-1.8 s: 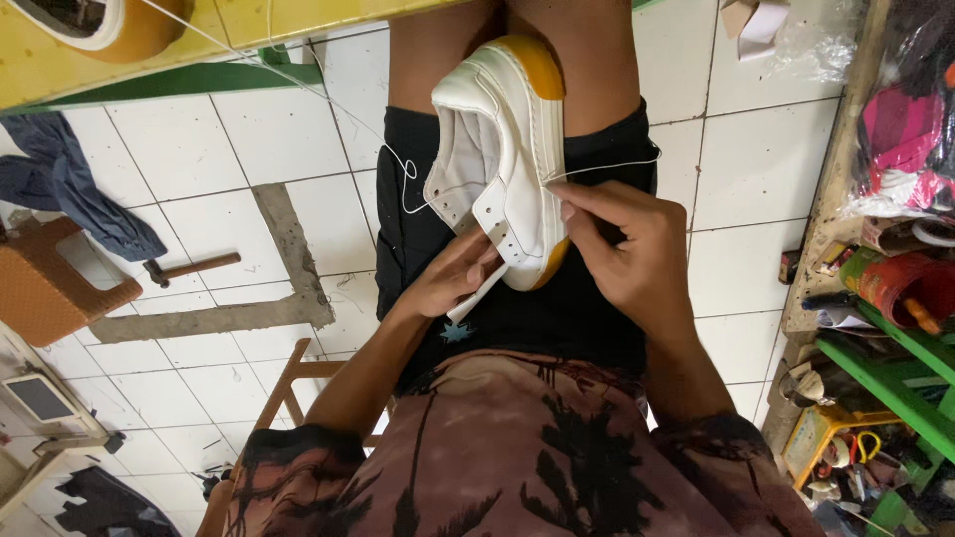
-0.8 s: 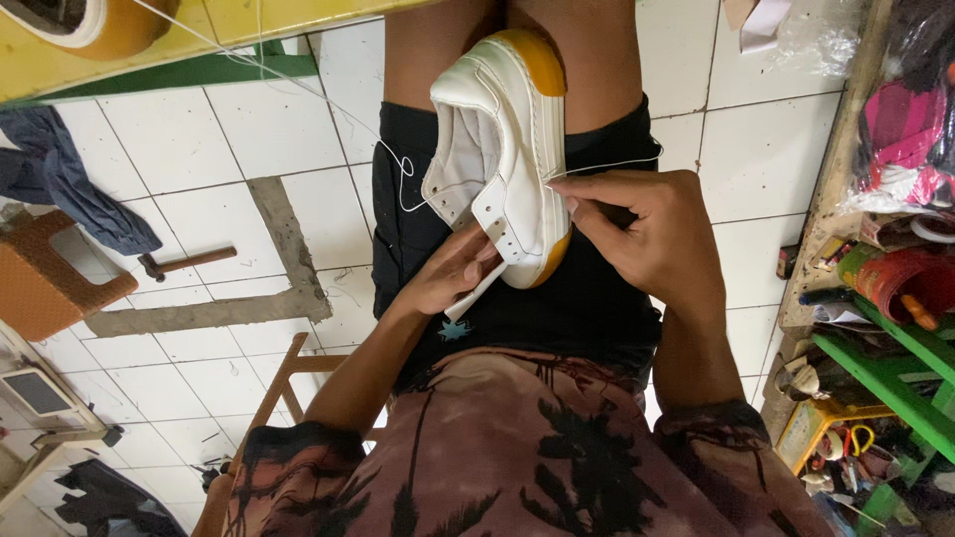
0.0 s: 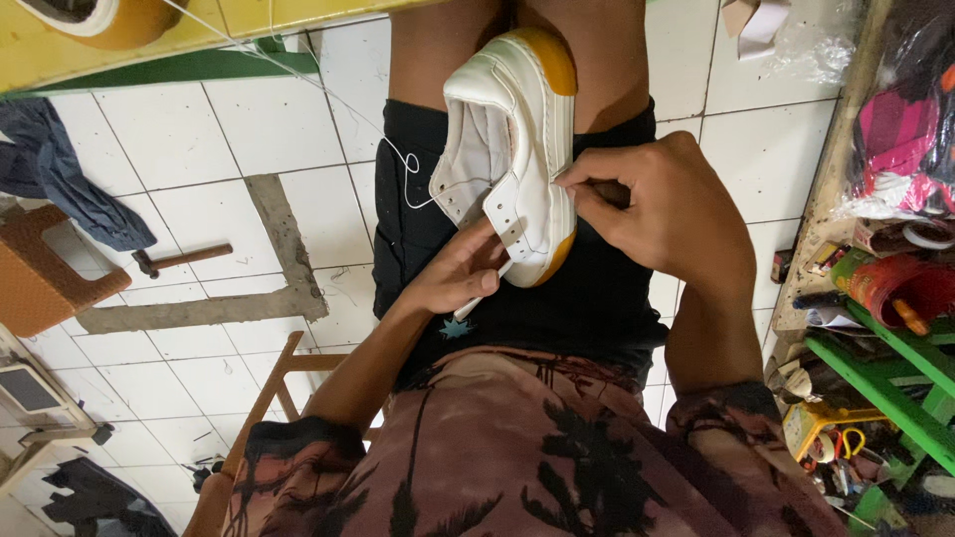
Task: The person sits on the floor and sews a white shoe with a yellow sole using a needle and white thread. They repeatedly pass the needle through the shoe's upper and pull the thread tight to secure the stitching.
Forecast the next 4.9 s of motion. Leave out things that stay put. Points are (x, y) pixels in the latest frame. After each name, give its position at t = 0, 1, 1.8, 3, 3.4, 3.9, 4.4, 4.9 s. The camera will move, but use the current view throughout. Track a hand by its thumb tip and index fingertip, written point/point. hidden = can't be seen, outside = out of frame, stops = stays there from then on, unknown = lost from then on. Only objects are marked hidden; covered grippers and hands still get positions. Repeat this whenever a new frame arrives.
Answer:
white shoe with yellow sole: (516, 155) (508, 156) (511, 163) (502, 158) (503, 160) (507, 152) stops
white thread: (410, 163) (407, 170) (407, 172) (400, 170) (396, 171) (384, 170) (384, 167) (391, 163)
left hand: (506, 291)/(524, 211) (505, 225)/(509, 226) (510, 198)/(508, 216) (484, 204)/(483, 223) (481, 206)/(466, 226) (478, 199)/(470, 209) (476, 191)/(482, 200) (472, 186)/(485, 201)
right hand: (580, 192)/(569, 204) (560, 188)/(557, 196) (565, 189)/(573, 211) (582, 207)/(577, 205) (597, 259)/(572, 160) (529, 192)/(520, 185) (630, 230)/(632, 258) (539, 221)/(563, 148)

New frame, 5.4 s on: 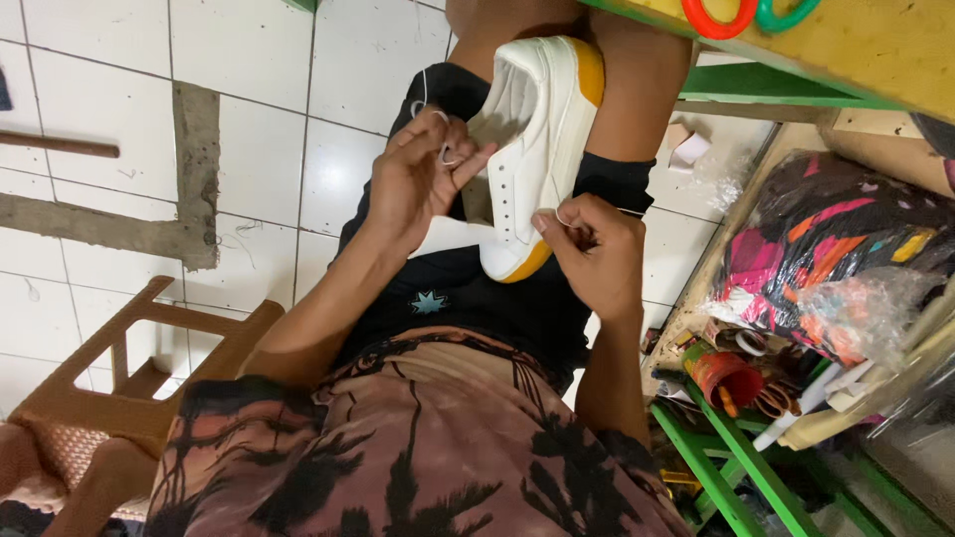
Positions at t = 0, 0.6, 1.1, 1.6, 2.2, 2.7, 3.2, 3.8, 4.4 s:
white thread: (442, 146) (436, 113) (437, 115) (435, 114) (440, 120) (442, 129) (444, 134) (458, 128) (453, 129)
sewing awl needle: (564, 224) (591, 229) (593, 231) (617, 227) (590, 228) (588, 229) (587, 233) (588, 216) (588, 197)
left hand: (444, 138)/(436, 153) (554, 196)/(555, 188) (552, 197)/(546, 193) (524, 184)/(533, 198) (520, 233)/(542, 230) (513, 228)/(546, 205) (503, 221)/(537, 215) (481, 220)/(523, 227) (483, 229)/(529, 221)
right hand: (536, 222)/(556, 237) (572, 202)/(571, 198) (575, 202)/(572, 202) (601, 200)/(607, 185) (567, 216)/(586, 194) (584, 218)/(583, 194) (584, 220)/(584, 205) (684, 225)/(684, 184) (596, 216)/(587, 198)

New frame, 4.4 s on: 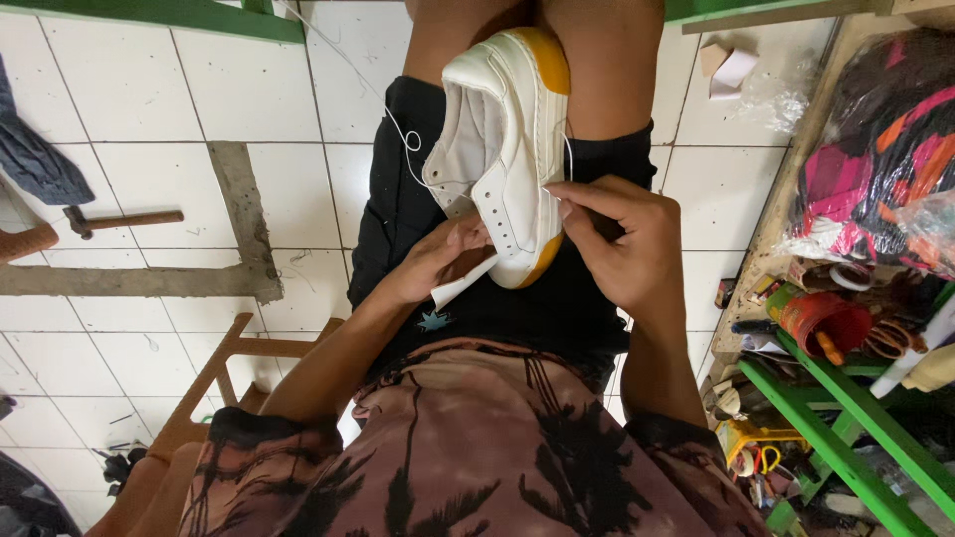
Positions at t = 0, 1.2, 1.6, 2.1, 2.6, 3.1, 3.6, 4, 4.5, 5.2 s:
sewing awl needle: (549, 189) (551, 193) (551, 190) (549, 190) (551, 187) (552, 184) hidden hidden hidden (572, 186)
left hand: (461, 239)/(512, 218) (452, 238)/(506, 218) (455, 240)/(508, 220) (464, 244)/(516, 214) (477, 229)/(523, 231) (484, 227)/(487, 226) (449, 182)/(454, 188) (510, 190)/(496, 216) (513, 193)/(496, 217) (503, 196)/(480, 215)
right hand: (563, 207)/(546, 192) (570, 204)/(545, 192) (573, 208)/(545, 195) (573, 204)/(548, 196) (549, 200)/(550, 191) (557, 196)/(544, 193) (560, 194)/(551, 202) (563, 194)/(562, 202) (562, 198)/(551, 206) (599, 196)/(593, 204)

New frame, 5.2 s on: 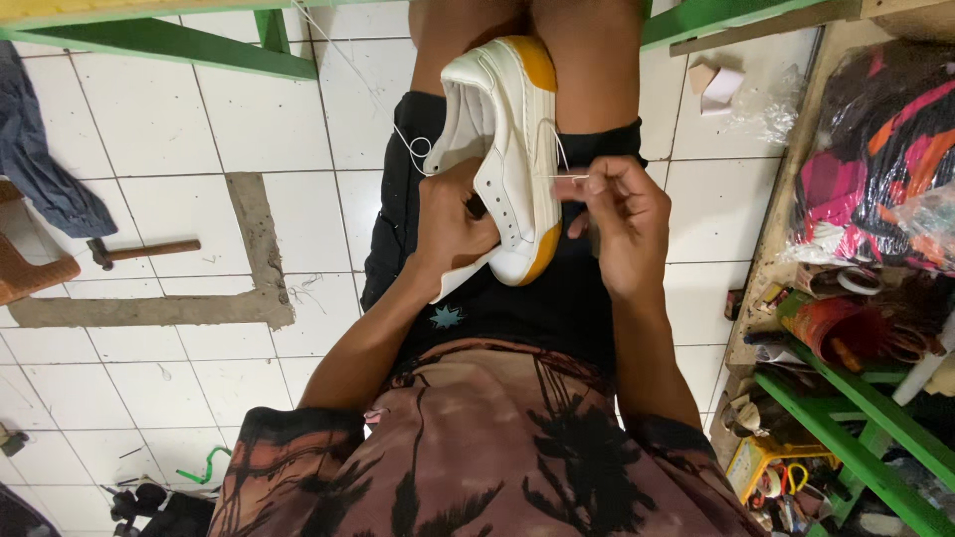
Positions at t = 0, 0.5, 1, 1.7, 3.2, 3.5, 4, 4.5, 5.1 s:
white thread: (419, 148) (421, 144) (422, 145) (423, 144) (423, 150) (427, 150) (431, 158) stops
left hand: (506, 190)/(485, 210) (507, 191)/(486, 202) (503, 195)/(485, 205) (493, 199)/(473, 212) (537, 208)/(528, 200) (535, 207)/(528, 197) (497, 205)/(513, 210) (469, 213)/(508, 222) (458, 215)/(526, 218)
right hand: (596, 183)/(591, 192) (570, 166)/(551, 162) (552, 165)/(551, 169) (557, 230)/(584, 156) (557, 201)/(551, 203) (559, 200)/(555, 202) (556, 206)/(577, 183) (554, 211)/(562, 190) (577, 217)/(573, 203)

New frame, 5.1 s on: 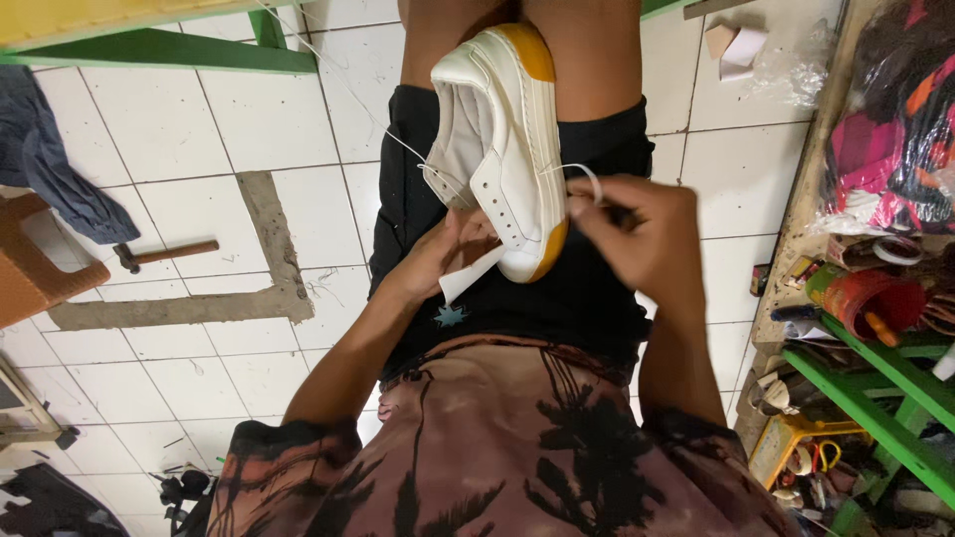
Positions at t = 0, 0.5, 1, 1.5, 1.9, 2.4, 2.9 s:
white thread: (422, 164) (423, 164) (424, 165) (424, 165) (424, 165) (424, 162) (418, 135)
left hand: (453, 215)/(525, 213) (442, 217)/(515, 211) (441, 220)/(517, 216) (446, 221)/(527, 216) (458, 224)/(526, 217) (459, 201)/(497, 218) (458, 210)/(455, 228)
right hand: (573, 213)/(568, 199) (648, 191)/(630, 147) (569, 194)/(551, 187) (571, 192)/(548, 181) (570, 189)/(552, 192) (556, 188)/(551, 189) (560, 183)/(550, 190)

